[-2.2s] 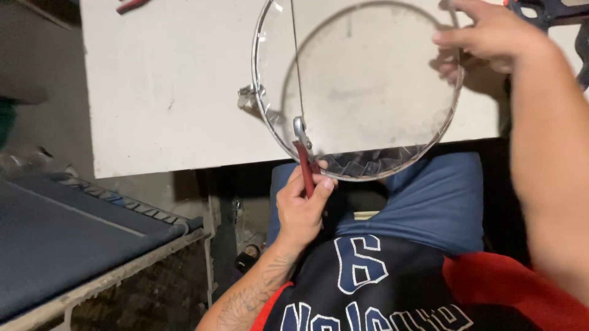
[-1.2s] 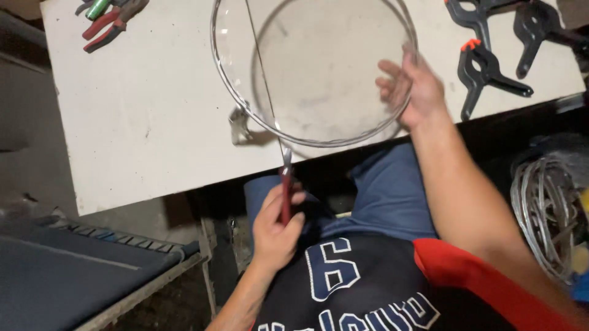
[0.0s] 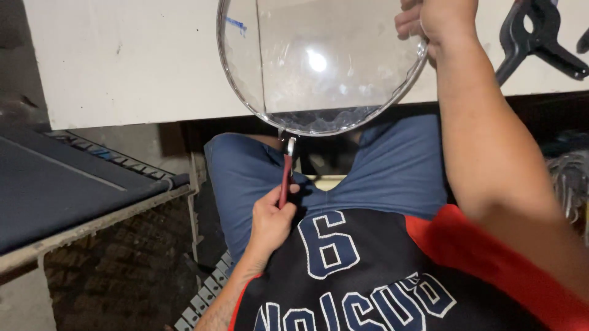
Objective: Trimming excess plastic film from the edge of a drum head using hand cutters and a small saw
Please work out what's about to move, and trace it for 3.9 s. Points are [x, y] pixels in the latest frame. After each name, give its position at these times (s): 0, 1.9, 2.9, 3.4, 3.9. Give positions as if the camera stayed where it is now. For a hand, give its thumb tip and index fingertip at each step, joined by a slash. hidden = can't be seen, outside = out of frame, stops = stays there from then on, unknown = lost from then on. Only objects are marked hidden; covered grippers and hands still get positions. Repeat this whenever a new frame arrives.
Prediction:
red-handled cutter pliers: [287, 172] [288, 161] [294, 161] [286, 159] [273, 161]
left hand: [289, 206]/[298, 188] [292, 186]/[302, 181] [296, 188]/[305, 185] [287, 188]/[297, 183] [275, 191]/[287, 183]
right hand: outside/[406, 5] [405, 34]/[399, 26] unknown

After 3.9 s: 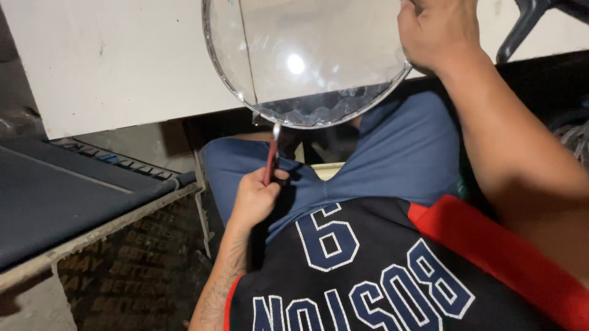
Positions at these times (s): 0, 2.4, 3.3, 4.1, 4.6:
red-handled cutter pliers: [271, 157] [302, 161] [316, 161] [322, 159] [327, 156]
left hand: [275, 188]/[288, 179] [306, 190]/[314, 188] [312, 189]/[325, 178] [316, 187]/[327, 182] [322, 187]/[335, 176]

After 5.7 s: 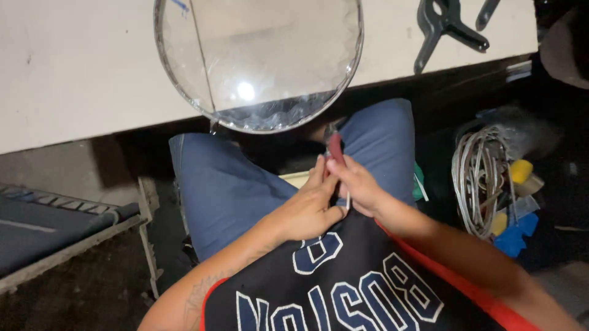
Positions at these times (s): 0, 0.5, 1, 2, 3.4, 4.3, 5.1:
clear drum head with metal rim: [259, 31] [259, 31] [259, 31] [259, 31] [249, 28] stops
red-handled cutter pliers: [337, 161] [346, 174] [337, 166] [326, 167] [321, 160] [323, 157] [326, 158]
left hand: [345, 211]/[341, 164] [287, 214]/[289, 192] [264, 205]/[264, 188] [286, 182]/[286, 169] [269, 130]/[279, 126] [265, 131]/[275, 129] [260, 138]/[270, 137]
right hand: [329, 165]/[328, 169] [344, 207]/[344, 186] [343, 206]/[328, 178] [343, 206]/[318, 174] [330, 188]/[323, 183] [332, 182]/[320, 175] [342, 185]/[323, 166]

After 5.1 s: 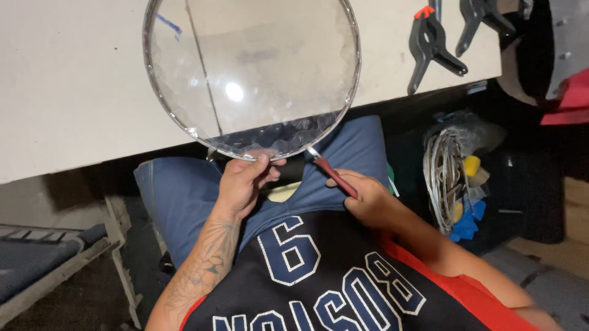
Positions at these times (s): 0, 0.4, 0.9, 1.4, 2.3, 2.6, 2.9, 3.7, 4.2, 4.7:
clear drum head with metal rim: [252, 52] [249, 52] [244, 56] [244, 57] [240, 57] [240, 57] [238, 57] [239, 59] [234, 64] [231, 66]
red-handled cutter pliers: [332, 174] [344, 168] [344, 168] [355, 160] [351, 159] [350, 158] [349, 158] [359, 149] [355, 153] [360, 147]
left hand: [267, 157]/[275, 155] [263, 159]/[271, 157] [255, 163]/[263, 161] [255, 164]/[263, 162] [254, 162]/[263, 160] [254, 163]/[263, 160] [254, 162]/[263, 160] [252, 163]/[260, 161] [244, 169]/[252, 168] [235, 164]/[246, 169]
right hand: [350, 199]/[330, 182] [360, 196]/[341, 176] [362, 191]/[341, 173] [368, 186]/[350, 170] [362, 180]/[347, 175] [359, 177]/[350, 177] [359, 178]/[350, 176] [368, 171]/[354, 163] [366, 172]/[354, 171] [372, 169]/[355, 160]

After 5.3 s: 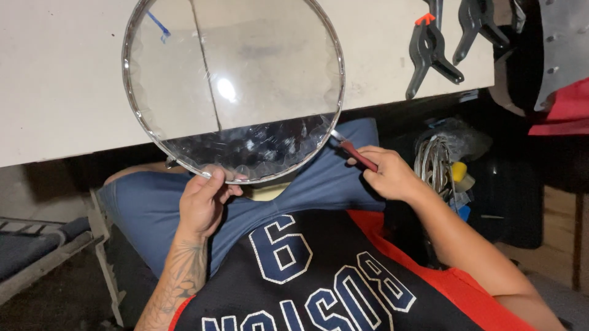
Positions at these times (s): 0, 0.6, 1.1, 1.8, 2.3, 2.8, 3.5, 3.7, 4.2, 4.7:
clear drum head with metal rim: [234, 74] [231, 75] [232, 80] [232, 84] [233, 90] [235, 89] [229, 92] stops
left hand: [222, 169]/[231, 178] [220, 171]/[228, 180] [214, 175]/[223, 185] [209, 178]/[219, 189] [201, 182]/[211, 196] [201, 180]/[211, 192] [182, 174]/[194, 184] stops
right hand: [367, 172]/[352, 164] [363, 172]/[354, 173] [368, 168]/[354, 166] [367, 167]/[353, 163] [370, 170]/[353, 166] [367, 173]/[356, 177] [378, 171]/[360, 165] [377, 168]/[360, 162] [377, 161]/[360, 155] [373, 163]/[359, 160]

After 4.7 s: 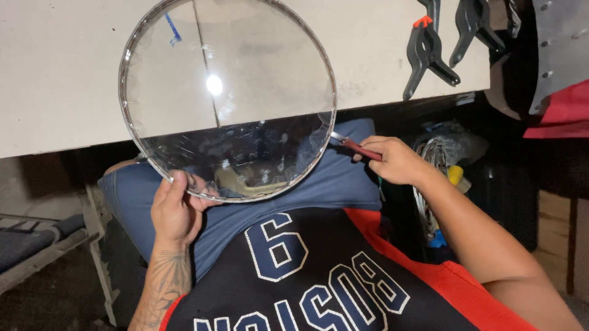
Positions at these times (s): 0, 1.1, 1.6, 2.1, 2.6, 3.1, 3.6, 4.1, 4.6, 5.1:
clear drum head with metal rim: [227, 93] [228, 96] [227, 95] [227, 99] [226, 99] [227, 103] [227, 107] [226, 107] [222, 106] [219, 102]
red-handled cutter pliers: [359, 149] [358, 146] [358, 141] [357, 138] [356, 137] [357, 138] [358, 141] [357, 143] [355, 144] [362, 157]
left hand: [178, 172]/[190, 182] [179, 172]/[189, 183] [180, 174]/[190, 185] [178, 176]/[187, 187] [178, 175]/[187, 187] [163, 172]/[180, 193] [154, 173]/[171, 192] [157, 172]/[172, 191] [154, 170]/[169, 188] [138, 169]/[157, 198]

